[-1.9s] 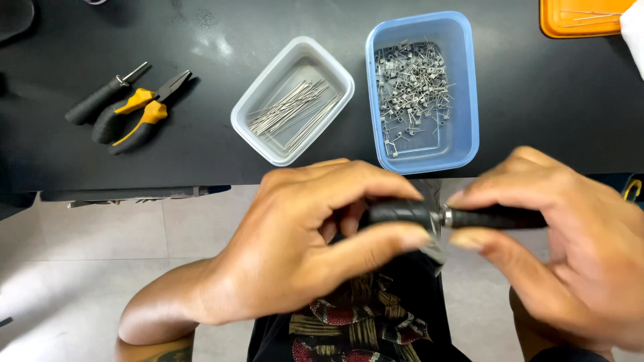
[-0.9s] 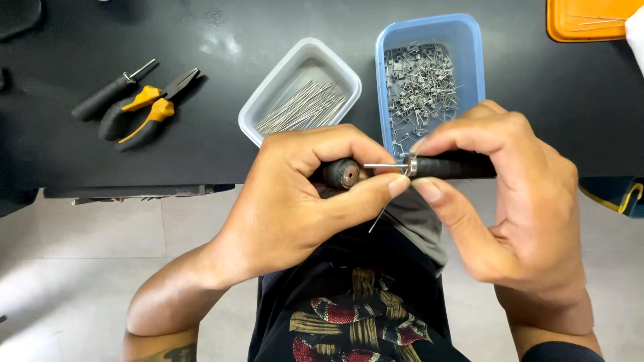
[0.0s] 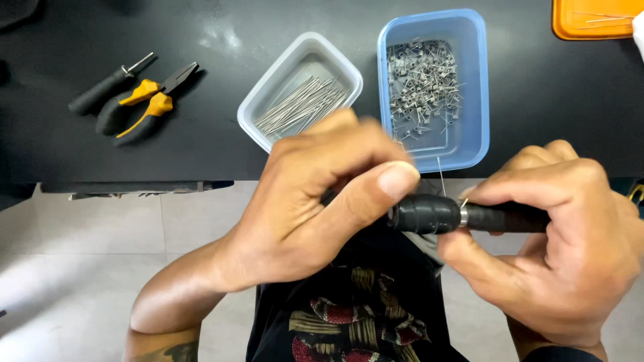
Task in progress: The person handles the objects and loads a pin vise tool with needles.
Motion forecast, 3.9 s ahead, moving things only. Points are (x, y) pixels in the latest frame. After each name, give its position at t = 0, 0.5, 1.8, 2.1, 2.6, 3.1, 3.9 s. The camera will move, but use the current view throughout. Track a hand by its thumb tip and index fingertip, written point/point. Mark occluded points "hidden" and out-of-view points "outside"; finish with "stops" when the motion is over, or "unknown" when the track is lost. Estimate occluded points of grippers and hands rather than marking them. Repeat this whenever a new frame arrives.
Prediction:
black-handled tool with steel rod tip: (498, 218) hidden (488, 245) (489, 241) (491, 233) (509, 158) (464, 191)
black cylindrical tool with end hole: (425, 214) (414, 226) (426, 234) (410, 243) (410, 232) (391, 213) (363, 184)
thin metal needle: (443, 186) hidden (461, 243) (457, 237) (452, 227) hidden hidden
left hand: (414, 194)/(389, 198) (416, 269)/(425, 191) (409, 247)/(439, 233) (430, 277)/(420, 241) (426, 258)/(433, 211) (295, 101)/(273, 104) (393, 200)/(402, 151)
right hand: (433, 211)/(473, 194) (469, 240)/(433, 201) (492, 258)/(473, 216) (478, 259)/(466, 225) (472, 249)/(466, 202) (481, 153)/(498, 138) (413, 194)/(445, 167)

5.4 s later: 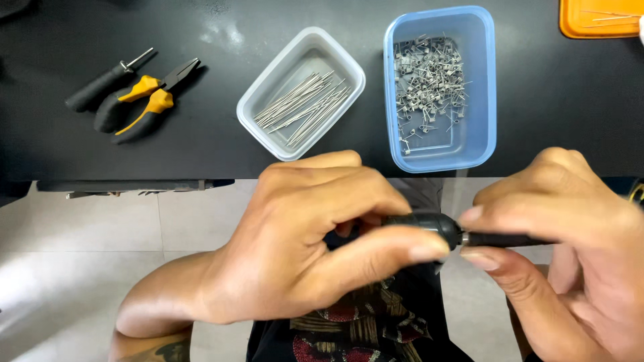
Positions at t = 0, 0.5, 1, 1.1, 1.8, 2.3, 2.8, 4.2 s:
black-handled tool with steel rod tip: hidden hidden (519, 250) (511, 244) (527, 151) (476, 132) (449, 170) (486, 189)
black cylindrical tool with end hole: (423, 226) (431, 237) (430, 243) (426, 242) (348, 183) (306, 152) (331, 180) (418, 185)
thin metal needle: (458, 201) (477, 252) (473, 253) (466, 239) hidden hidden hidden hidden
thin metal needle: hidden hidden hidden hidden hidden hidden (403, 175) (454, 151)
left hand: (430, 253)/(398, 227) (440, 271)/(428, 227) (449, 279)/(449, 232) (442, 273)/(456, 223) (313, 117)/(300, 95) (341, 112)/(336, 125) (391, 176)/(387, 181) (420, 207)/(419, 183)

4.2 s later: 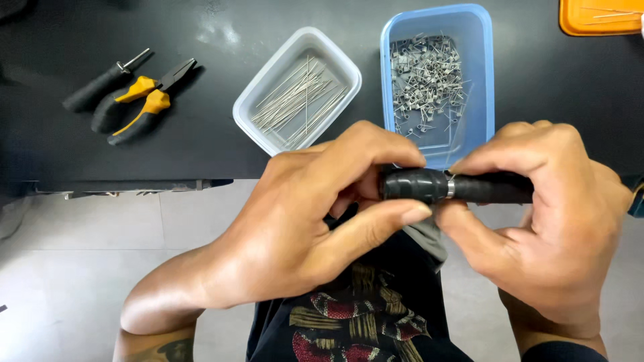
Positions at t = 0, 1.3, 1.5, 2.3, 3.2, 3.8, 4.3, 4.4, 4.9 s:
black-handled tool with steel rod tip: (484, 188) (479, 205) (493, 200) (494, 221) (489, 148) (481, 138) (477, 178) (484, 184) (487, 205)
black cylindrical tool with end hole: (414, 186) (421, 199) (398, 200) (409, 221) (351, 197) (321, 184) (353, 210) (357, 214) (422, 204)
thin metal needle: (451, 151) (447, 204) (433, 180) (449, 219) hidden hidden hidden hidden hidden
thin metal needle: hidden hidden hidden hidden hidden (394, 165) (424, 190) (428, 195) (449, 192)
left hand: (415, 209)/(415, 184) (408, 222)/(421, 200) (409, 232)/(402, 211) (421, 251)/(436, 204) (294, 96)/(276, 112) (383, 176)/(371, 190) (409, 198)/(401, 193) (413, 202)/(402, 201) (398, 227)/(444, 166)
right hand: (433, 188)/(468, 162) (460, 220)/(429, 162) (464, 222)/(432, 195) (468, 240)/(483, 192) (461, 147)/(478, 129) (445, 147)/(476, 114) (453, 188)/(461, 155) (452, 192)/(465, 161) (416, 213)/(461, 189)

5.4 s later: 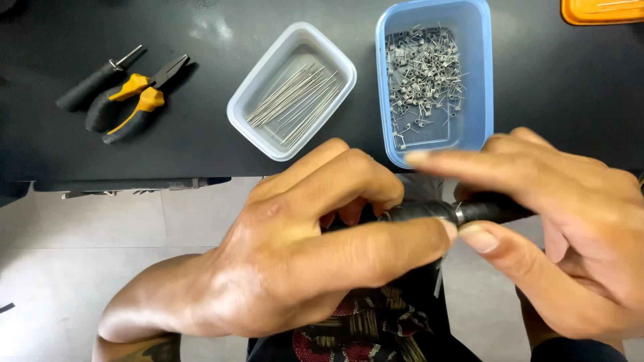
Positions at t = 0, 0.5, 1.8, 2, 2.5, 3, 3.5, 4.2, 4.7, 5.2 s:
black-handled tool with steel rod tip: (489, 210) (478, 220) (493, 229) (494, 227) (533, 135) (462, 143) (456, 148) (448, 180) (479, 200) (473, 201)
black cylindrical tool with end hole: (419, 212) (418, 225) (405, 225) (409, 230) (288, 104) (309, 158) (319, 165) (394, 185) (411, 184) (404, 215)
thin metal needle: (441, 269) (429, 260) (446, 226) (449, 227) hidden hidden hidden hidden hidden hidden
thin metal needle: hidden hidden hidden hidden hidden (374, 138) (398, 155) (421, 211) (439, 254) (437, 250)
left hand: (404, 214)/(438, 224) (418, 234)/(431, 204) (427, 262)/(422, 224) (427, 246)/(444, 210) (307, 120)/(313, 85) (360, 134)/(352, 148) (378, 153)/(369, 159) (394, 211)/(428, 130) (391, 210)/(421, 200) (391, 210)/(413, 199)
right hand: (465, 226)/(426, 171) (469, 233)/(429, 169) (468, 243)/(456, 213) (474, 242)/(479, 197) (499, 135)/(523, 117) (433, 148)/(459, 120) (424, 157)/(450, 124) (409, 185)/(441, 156) (449, 210)/(427, 140) (451, 221)/(428, 169)

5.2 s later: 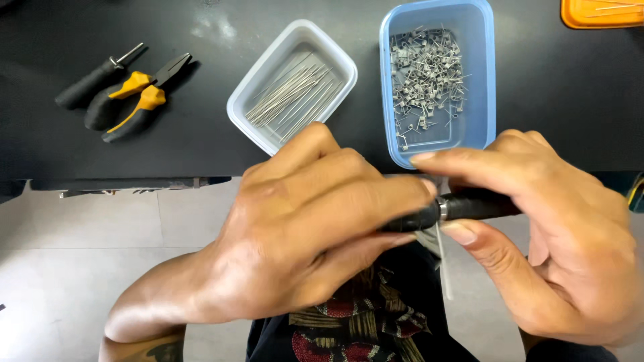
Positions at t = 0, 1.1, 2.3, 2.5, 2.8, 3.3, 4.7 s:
black-handled tool with steel rod tip: (478, 205) (471, 231) (519, 146) (503, 144) (454, 143) (454, 173) (479, 206)
black cylindrical tool with end hole: (412, 218) (412, 236) (276, 103) (282, 118) (325, 167) (358, 173) (388, 197)
thin metal needle: (443, 253) (447, 234) hidden hidden hidden hidden hidden
thin metal needle: hidden hidden hidden hidden (402, 151) (416, 173) (436, 202)
left hand: (398, 213)/(420, 203) (413, 238)/(429, 197) (294, 88)/(281, 85) (299, 78)/(290, 96) (383, 147)/(378, 155) (388, 183)/(394, 148) (368, 211)/(432, 137)
right hand: (456, 225)/(433, 173) (465, 225)/(428, 190) (488, 143)/(507, 124) (473, 139)/(487, 124) (425, 149)/(448, 117) (402, 180)/(439, 153) (414, 203)/(437, 187)

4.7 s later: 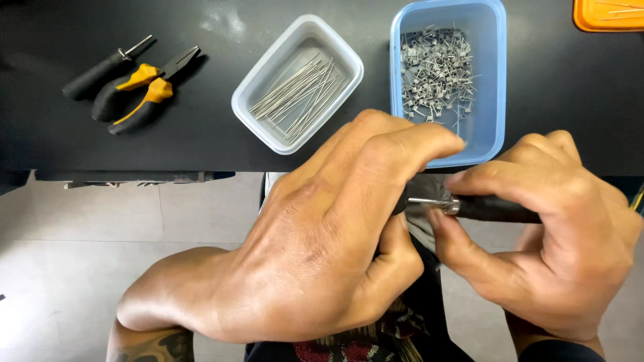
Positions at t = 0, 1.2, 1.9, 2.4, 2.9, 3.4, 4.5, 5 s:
black-handled tool with steel rod tip: (490, 209) (481, 203) (480, 210) (474, 220) (461, 221) (483, 208) (473, 132) (447, 157)
black cylindrical tool with end hole: (401, 199) (417, 189) (420, 213) (416, 220) (405, 218) (402, 211) (314, 154) (318, 173)
thin metal needle: (446, 204) (461, 217) (433, 243) (436, 246) (444, 222) (440, 206) hidden hidden
thin metal needle: hidden hidden hidden hidden hidden hidden (381, 124) (398, 163)
left hand: (378, 213)/(449, 139) (417, 211)/(432, 200) (419, 226)/(431, 185) (420, 236)/(436, 179) (418, 258)/(414, 179) (414, 232)/(431, 191) (359, 120)/(352, 134) (383, 170)/(375, 177)
right hand: (422, 205)/(446, 189) (464, 216)/(428, 158) (473, 221)/(444, 165) (472, 223)/(438, 183) (458, 232)/(427, 191) (465, 229)/(458, 185) (448, 133)/(465, 103) (418, 162)/(431, 133)

